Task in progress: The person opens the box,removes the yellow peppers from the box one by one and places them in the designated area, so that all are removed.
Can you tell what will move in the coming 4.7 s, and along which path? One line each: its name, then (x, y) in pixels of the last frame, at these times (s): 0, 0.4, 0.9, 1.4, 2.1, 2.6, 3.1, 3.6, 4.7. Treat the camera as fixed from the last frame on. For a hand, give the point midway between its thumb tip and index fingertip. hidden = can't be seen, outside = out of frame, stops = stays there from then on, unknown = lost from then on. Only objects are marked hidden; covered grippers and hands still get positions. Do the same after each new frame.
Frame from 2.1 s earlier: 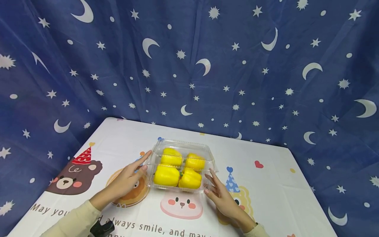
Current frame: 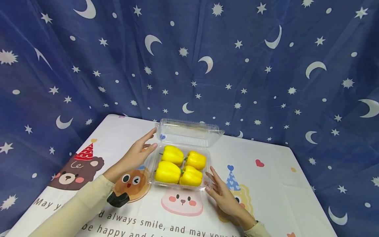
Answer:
left hand: (156, 136) (158, 130) (158, 128) (159, 126) (161, 128) (162, 133) (159, 136) (156, 136) (157, 157)

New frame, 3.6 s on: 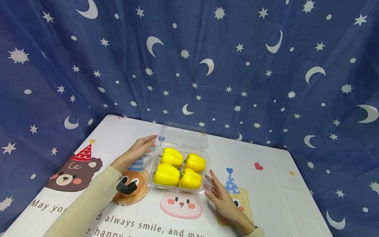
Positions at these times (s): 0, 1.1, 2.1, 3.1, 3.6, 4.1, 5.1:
left hand: (156, 138) (156, 159) (156, 162) (156, 162) unknown

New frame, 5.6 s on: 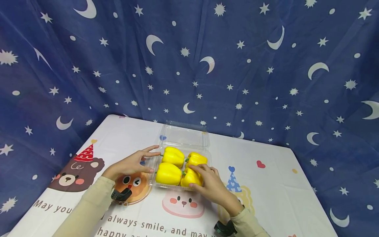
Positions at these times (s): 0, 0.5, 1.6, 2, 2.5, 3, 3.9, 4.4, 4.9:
yellow bell pepper: (192, 178) (192, 177) (193, 177) (194, 176) (197, 175) (208, 167) (222, 156) (225, 156) (226, 156)
right hand: (188, 176) (187, 175) (189, 173) (191, 170) (196, 168) (209, 160) (224, 149) (226, 149) (228, 148)

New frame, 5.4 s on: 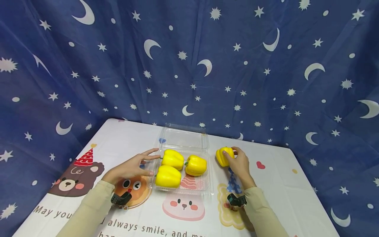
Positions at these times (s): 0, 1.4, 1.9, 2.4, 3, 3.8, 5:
right hand: (228, 150) (224, 150) (226, 149) (230, 148) (224, 149) (213, 153) (186, 163)

